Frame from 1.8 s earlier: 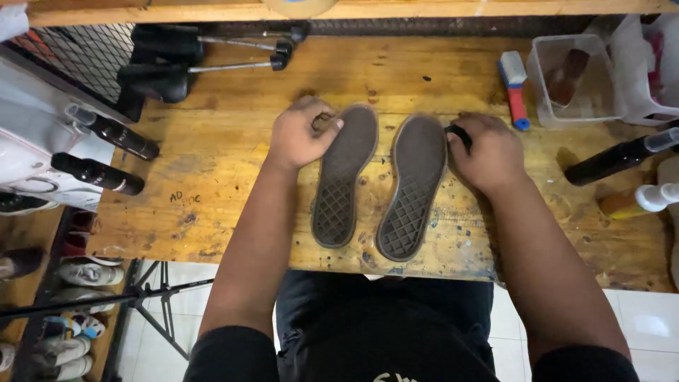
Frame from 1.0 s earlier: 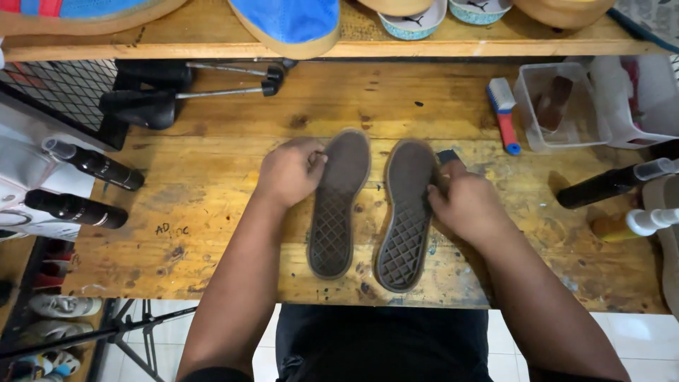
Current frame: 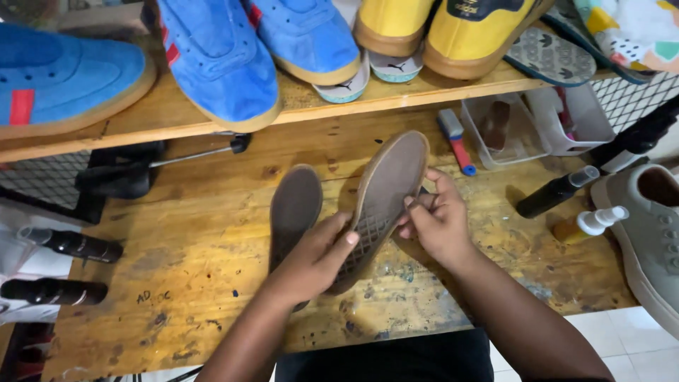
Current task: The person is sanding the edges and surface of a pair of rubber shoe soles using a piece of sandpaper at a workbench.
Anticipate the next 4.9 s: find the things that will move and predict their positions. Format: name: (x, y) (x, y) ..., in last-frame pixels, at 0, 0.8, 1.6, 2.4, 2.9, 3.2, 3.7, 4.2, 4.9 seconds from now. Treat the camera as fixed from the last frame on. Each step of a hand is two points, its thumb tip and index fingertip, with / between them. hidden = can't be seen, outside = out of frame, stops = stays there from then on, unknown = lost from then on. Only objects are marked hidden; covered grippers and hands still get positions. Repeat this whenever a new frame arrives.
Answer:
brown rubber shoe sole: (379, 210) (386, 235) (374, 248) (343, 241) (343, 242) (341, 233) (334, 266) (354, 286) (339, 270)
brown rubber shoe sole: (293, 231) (293, 231) (293, 231) (293, 231) (293, 231) (293, 231) (293, 231) (289, 230) (263, 217)
small piece of sandpaper: hidden hidden hidden hidden (418, 190) (407, 201) (401, 219) (411, 213) (390, 216)
left hand: (361, 226)/(364, 210) (357, 245)/(401, 262) (345, 257)/(378, 250) (307, 256)/(345, 227) (282, 214)/(336, 237) (265, 200)/(336, 216) (297, 182)/(313, 195) (339, 192)/(336, 208) (351, 182)/(348, 197)
right hand: (410, 200)/(422, 173) (429, 226)/(428, 204) (458, 198)/(439, 186) (419, 205)/(420, 192) (424, 191)/(419, 178) (417, 201)/(408, 192) (404, 221)/(402, 210) (407, 219)/(411, 205) (388, 218)/(392, 214)

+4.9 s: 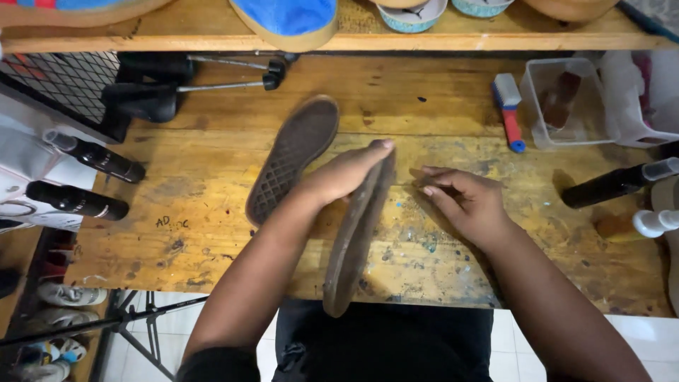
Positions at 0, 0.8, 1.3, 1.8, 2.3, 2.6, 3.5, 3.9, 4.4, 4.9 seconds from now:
small piece of sandpaper: (424, 180) (399, 194) (398, 192) (393, 208) (397, 200) (399, 196) (388, 212) (388, 214) (401, 198) (399, 196)
left hand: (392, 135)/(381, 154) (398, 154)/(415, 140) stops
right hand: (422, 182)/(427, 179) (397, 211)/(395, 202) (396, 203)/(394, 196) (393, 221)/(389, 216) (401, 208)/(395, 200) (398, 207)/(395, 197) (398, 223)/(391, 216) (395, 224)/(393, 217) (402, 210)/(399, 203) (403, 202)/(403, 189)

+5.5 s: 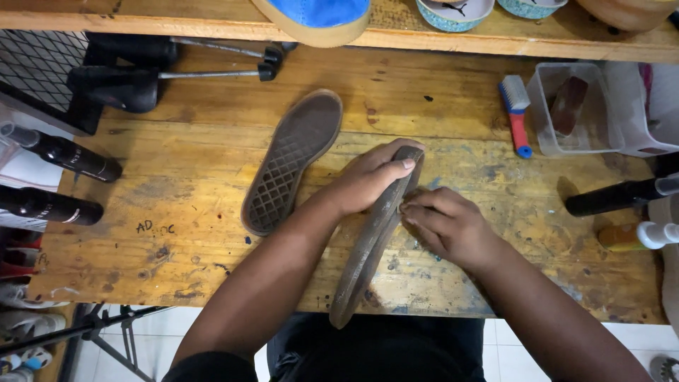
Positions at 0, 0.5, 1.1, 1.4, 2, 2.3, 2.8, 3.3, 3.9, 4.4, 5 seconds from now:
right hand: (406, 217)/(400, 211) (410, 215)/(403, 210) (400, 235)/(393, 231) (400, 235)/(392, 228) (402, 228)/(395, 221) (397, 235)/(389, 228) (412, 208)/(407, 200) (400, 237)/(395, 226) (400, 237)/(392, 229) (409, 211)/(403, 200) (405, 233)/(397, 222)

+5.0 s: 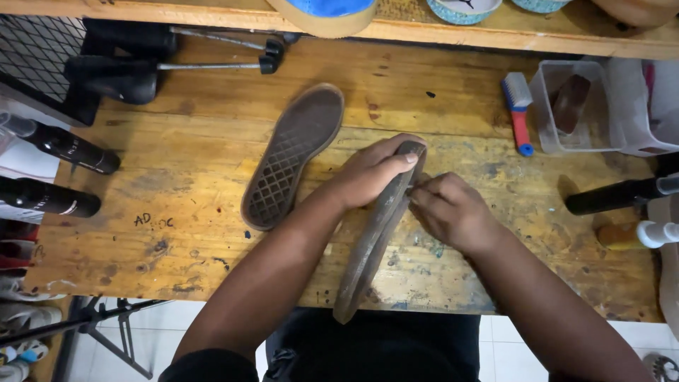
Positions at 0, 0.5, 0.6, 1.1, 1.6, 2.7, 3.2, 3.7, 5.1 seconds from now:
right hand: (407, 229)/(399, 217) (399, 232)/(392, 223) (407, 223)/(402, 213) (410, 223)/(402, 210) (406, 222)/(398, 214) (407, 212)/(400, 207) (414, 199)/(407, 187) (406, 222)/(395, 214) (413, 191)/(409, 181)

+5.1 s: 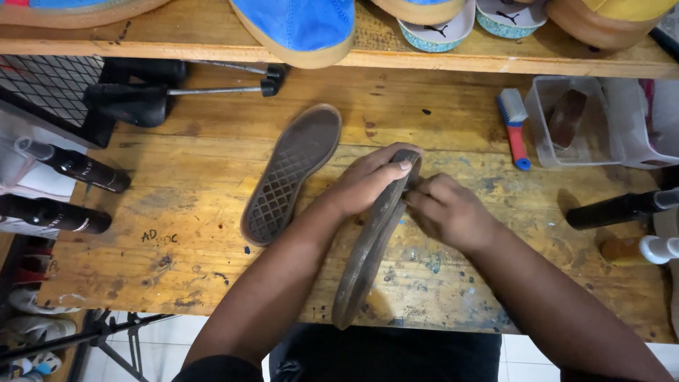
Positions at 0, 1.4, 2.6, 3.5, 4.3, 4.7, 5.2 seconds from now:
right hand: (411, 206)/(406, 196) (414, 218)/(397, 220) (409, 229)/(398, 220) (399, 263)/(391, 256) (408, 219)/(402, 209) (405, 231)/(396, 222) (404, 237)/(392, 229)

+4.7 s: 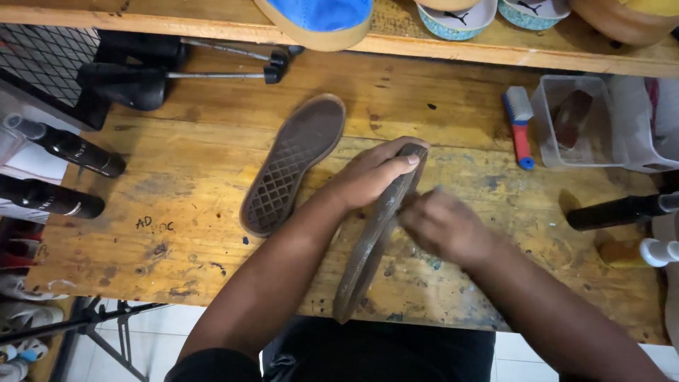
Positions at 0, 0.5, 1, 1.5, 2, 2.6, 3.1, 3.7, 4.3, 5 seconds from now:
right hand: (407, 227)/(398, 217) (405, 233)/(393, 225) (405, 227)/(397, 219) (414, 216)/(404, 205) (414, 213)/(402, 226) (411, 206)/(409, 197) (391, 263)/(378, 254) (398, 249)/(389, 240) (403, 243)/(395, 237) (401, 234)/(394, 227)

